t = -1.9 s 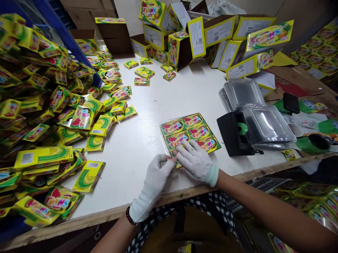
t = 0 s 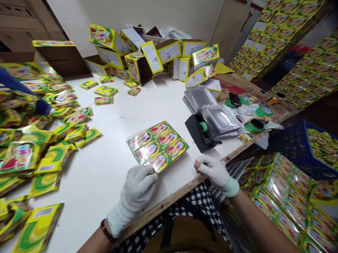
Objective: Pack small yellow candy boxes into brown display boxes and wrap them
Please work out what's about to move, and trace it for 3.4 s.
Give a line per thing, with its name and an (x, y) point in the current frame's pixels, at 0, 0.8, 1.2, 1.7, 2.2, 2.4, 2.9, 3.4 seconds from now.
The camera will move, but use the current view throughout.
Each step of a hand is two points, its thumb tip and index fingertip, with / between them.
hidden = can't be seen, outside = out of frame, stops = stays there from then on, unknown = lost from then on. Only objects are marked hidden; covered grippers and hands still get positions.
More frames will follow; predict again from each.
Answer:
filled candy display box with clear lid: (157, 148) (157, 146) (159, 148) (163, 151) (164, 150) (163, 149) (164, 133) (163, 132)
left hand: (151, 176)/(155, 180) (160, 169)/(157, 171) (139, 154)/(136, 162) (151, 170)/(149, 174) (153, 179)/(155, 181) (155, 173)/(158, 178) (165, 154)/(168, 156) (162, 155)/(166, 155)
right hand: (195, 164)/(197, 168) (182, 154)/(178, 157) (152, 133)/(149, 124) (151, 170)/(141, 160) (177, 178)/(166, 170) (191, 173)/(179, 166) (213, 137)/(212, 141) (218, 148)/(217, 153)

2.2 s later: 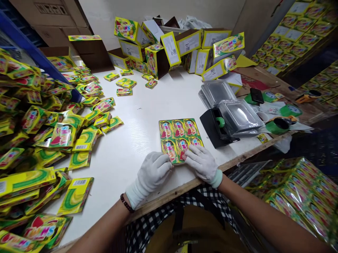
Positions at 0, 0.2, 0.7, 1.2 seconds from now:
filled candy display box with clear lid: (181, 140) (180, 139) (181, 124) (180, 123)
left hand: (170, 165)/(172, 167) (172, 161)/(174, 165) (180, 144)/(183, 146) (178, 145)/(182, 145)
right hand: (191, 167)/(181, 159) (206, 164)/(195, 156) (231, 132)/(229, 136) (235, 144)/(233, 149)

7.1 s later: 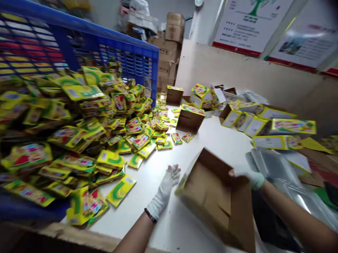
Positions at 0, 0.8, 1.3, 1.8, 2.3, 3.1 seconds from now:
small yellow candy box: (121, 190) (165, 203) (191, 239) (186, 239) stops
small yellow candy box: hidden hidden hidden (180, 194) (212, 217) (183, 213)
left hand: (169, 167)/(180, 168) (167, 208)/(168, 195) (130, 165)/(125, 156) (179, 196)/(180, 197) (157, 175)/(149, 166) (169, 186)/(176, 187)

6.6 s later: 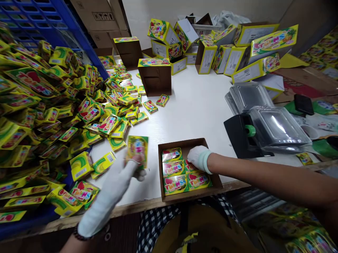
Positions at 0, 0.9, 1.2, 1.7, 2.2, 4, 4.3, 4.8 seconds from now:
small yellow candy box: (137, 151) (192, 150) (190, 151) (190, 152) hidden hidden hidden (191, 155)
stack of yellow candy boxes: hidden hidden hidden hidden (134, 171) (102, 189) (100, 182) (117, 188)
left hand: (139, 154)/(138, 155) (170, 154)/(168, 144) (153, 161)/(152, 152) (107, 170)/(105, 159) (123, 162)/(120, 155) (96, 190)/(102, 184) unknown

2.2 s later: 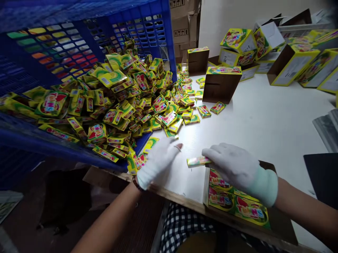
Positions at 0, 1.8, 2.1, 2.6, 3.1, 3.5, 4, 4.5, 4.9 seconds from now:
stack of yellow candy boxes: (199, 162) (161, 165) (162, 159) (168, 168) (172, 168) (229, 195) (219, 202) (215, 202) (215, 202)
stack of yellow candy boxes: hidden hidden hidden hidden hidden hidden hidden (162, 162) (151, 146)
left hand: (181, 150)/(177, 143) (154, 162)/(158, 160) unknown
right hand: (207, 162)/(204, 161) (166, 163)/(168, 158) (171, 160)/(173, 148) (175, 187)/(176, 147) (183, 181)/(173, 159) (235, 200)/(223, 178) (215, 199)/(212, 192) (185, 165)/(185, 161) (179, 148)/(177, 148)

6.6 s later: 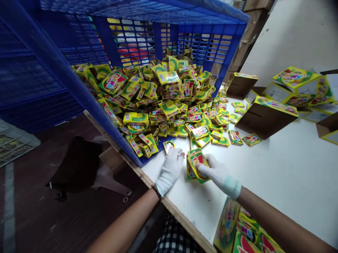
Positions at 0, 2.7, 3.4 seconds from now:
stack of yellow candy boxes: (196, 165) (255, 220) (251, 223)
left hand: (183, 154)/(183, 152) (247, 217)/(239, 194) (204, 154)/(197, 138)
right hand: (196, 165)/(197, 162) (250, 211)/(242, 213) (251, 217)/(240, 204)

